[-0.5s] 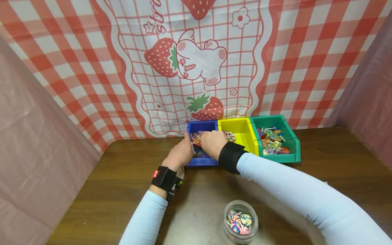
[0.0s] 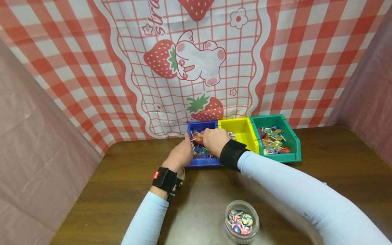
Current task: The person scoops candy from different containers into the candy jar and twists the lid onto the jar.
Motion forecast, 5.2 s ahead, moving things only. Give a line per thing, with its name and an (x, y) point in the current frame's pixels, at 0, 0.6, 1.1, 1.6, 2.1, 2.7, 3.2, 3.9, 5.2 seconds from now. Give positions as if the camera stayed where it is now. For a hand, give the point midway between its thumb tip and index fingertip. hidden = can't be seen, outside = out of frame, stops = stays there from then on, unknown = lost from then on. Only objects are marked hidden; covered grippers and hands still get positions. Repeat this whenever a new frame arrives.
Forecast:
pink plastic scoop: (200, 138) (205, 134) (207, 126) (216, 134) (238, 172) (249, 209) (250, 207) (240, 155) hidden
right hand: (210, 135) (216, 134) (219, 132) (231, 140) (256, 171) (266, 203) (266, 204) (250, 152) (209, 131)

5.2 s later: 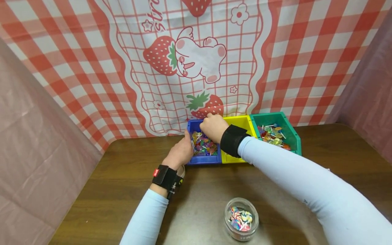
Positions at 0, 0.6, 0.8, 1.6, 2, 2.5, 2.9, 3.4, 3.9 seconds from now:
pink plastic scoop: hidden (209, 141) (209, 143) (207, 137) (202, 133) (205, 136) (205, 136) (206, 136) (202, 137)
right hand: (209, 129) (208, 126) (212, 129) (216, 135) (210, 132) (214, 134) (216, 135) (217, 136) (212, 137)

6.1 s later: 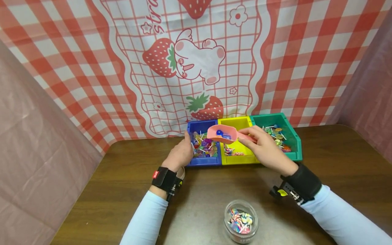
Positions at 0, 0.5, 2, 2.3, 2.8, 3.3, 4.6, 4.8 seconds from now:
pink plastic scoop: (223, 134) (240, 161) (250, 209) stops
right hand: (241, 136) (260, 159) (265, 199) (264, 202) (264, 202) (263, 201) (262, 206) (262, 206)

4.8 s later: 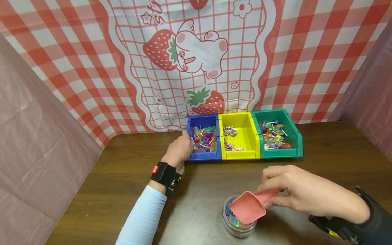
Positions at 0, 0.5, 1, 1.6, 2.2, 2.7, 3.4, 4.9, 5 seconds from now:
pink plastic scoop: (248, 207) (247, 194) (220, 139) (208, 147) (202, 148) (204, 144) (201, 138) (202, 133) (202, 133)
right hand: (262, 202) (263, 186) (232, 140) (211, 138) (204, 135) (214, 138) (211, 133) stops

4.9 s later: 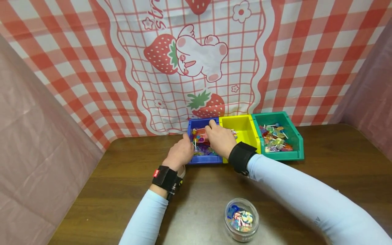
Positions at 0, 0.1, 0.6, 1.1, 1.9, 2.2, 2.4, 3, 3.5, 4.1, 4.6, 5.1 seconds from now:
pink plastic scoop: (203, 135) (202, 136) (204, 136) (207, 133) (221, 126) (229, 133) (238, 139) (249, 178) (253, 196) (253, 208) (253, 209) (252, 188)
right hand: (211, 135) (213, 135) (214, 134) (218, 133) (237, 130) (247, 136) (258, 141) (272, 175) (272, 190) (268, 200) (268, 202) (268, 182)

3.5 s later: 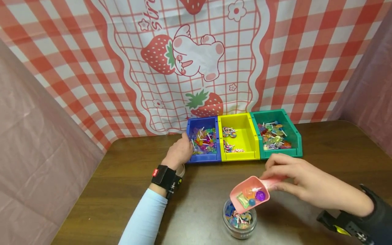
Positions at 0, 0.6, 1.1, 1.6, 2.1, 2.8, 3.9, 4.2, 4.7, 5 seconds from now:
pink plastic scoop: (250, 194) (250, 206) (249, 207) (248, 186) (219, 142) (205, 147) (201, 137) stops
right hand: (268, 187) (264, 198) (264, 200) (265, 179) (230, 139) (210, 139) (209, 134) (211, 136) stops

